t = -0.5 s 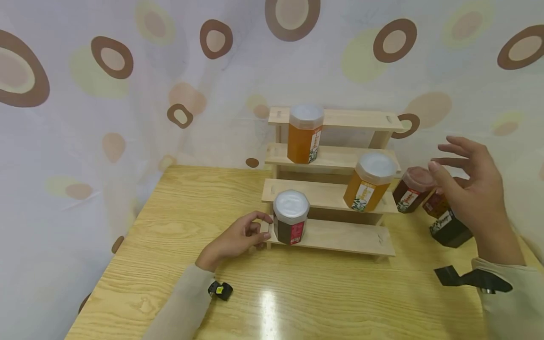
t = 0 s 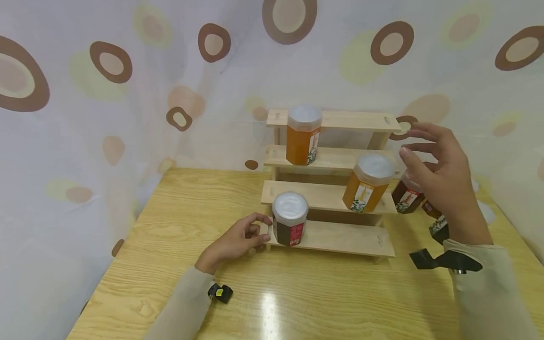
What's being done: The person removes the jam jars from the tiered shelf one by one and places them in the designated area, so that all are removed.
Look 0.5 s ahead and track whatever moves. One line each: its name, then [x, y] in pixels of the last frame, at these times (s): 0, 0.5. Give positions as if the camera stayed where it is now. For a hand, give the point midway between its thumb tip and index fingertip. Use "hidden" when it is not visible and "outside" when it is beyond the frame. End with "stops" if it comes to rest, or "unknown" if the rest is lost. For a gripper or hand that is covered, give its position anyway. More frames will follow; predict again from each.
right hand: [407, 140] [389, 129]

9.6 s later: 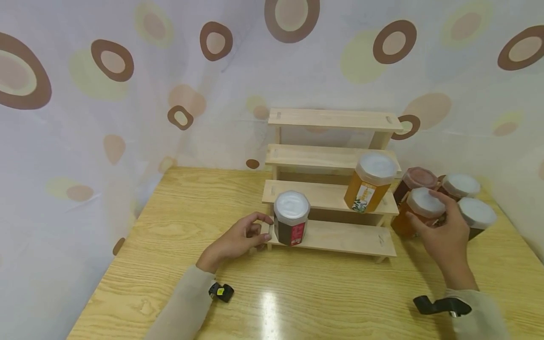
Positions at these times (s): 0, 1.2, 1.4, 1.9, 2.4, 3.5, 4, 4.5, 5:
orange jam jar with white lid: [417, 212] [420, 211] [432, 217] stops
yellow jam jar with flower label: [371, 182] [371, 182] [371, 182] [371, 182] [371, 182] [368, 184] [372, 182] [381, 183] [402, 187]
right hand: [420, 204] [423, 200] [428, 198] [422, 185] [387, 178] [371, 175] [376, 173] [385, 174] [405, 179]

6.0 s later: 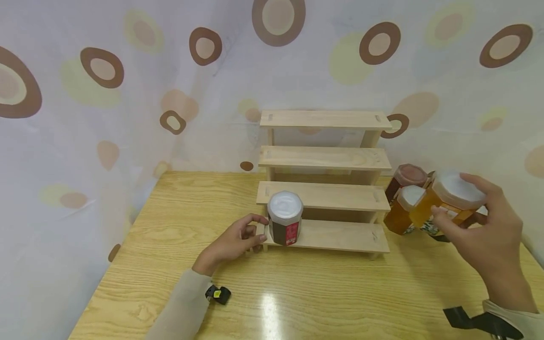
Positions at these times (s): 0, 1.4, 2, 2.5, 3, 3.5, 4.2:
yellow jam jar with flower label: [446, 203] [491, 253] [472, 256] stops
right hand: [449, 194] [495, 239] [476, 244] [472, 243] [470, 239] [504, 224] [427, 210]

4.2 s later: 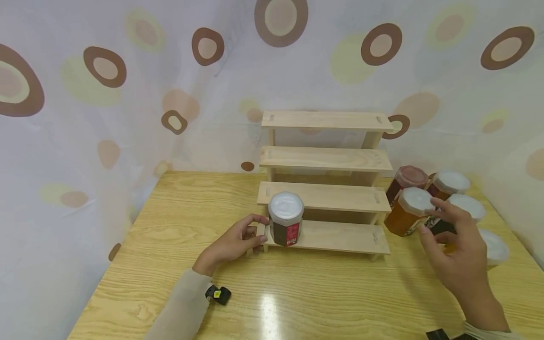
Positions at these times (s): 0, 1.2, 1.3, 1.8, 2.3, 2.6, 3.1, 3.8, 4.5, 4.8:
dark jam jar with red label: [286, 219] [286, 219] [286, 219] [285, 219] [285, 219] [288, 219] [298, 220] [327, 220] [368, 224] [387, 225]
right hand: [428, 211] [321, 204] [316, 204] [294, 211] [288, 213] [291, 213] [301, 212] [330, 213] [373, 215] [393, 217]

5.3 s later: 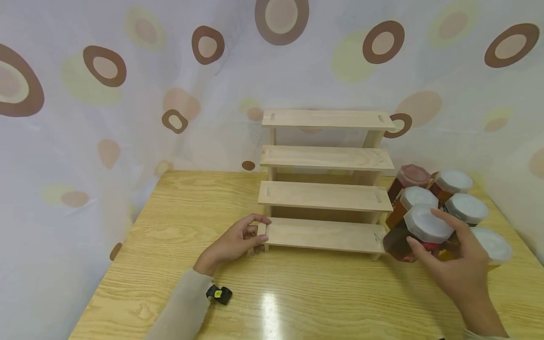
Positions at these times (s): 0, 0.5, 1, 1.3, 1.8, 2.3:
dark jam jar with red label: [416, 233] [429, 238] [424, 242] [422, 243] stops
right hand: [423, 225] [431, 232] [428, 236] [425, 237] [422, 237] [420, 236]

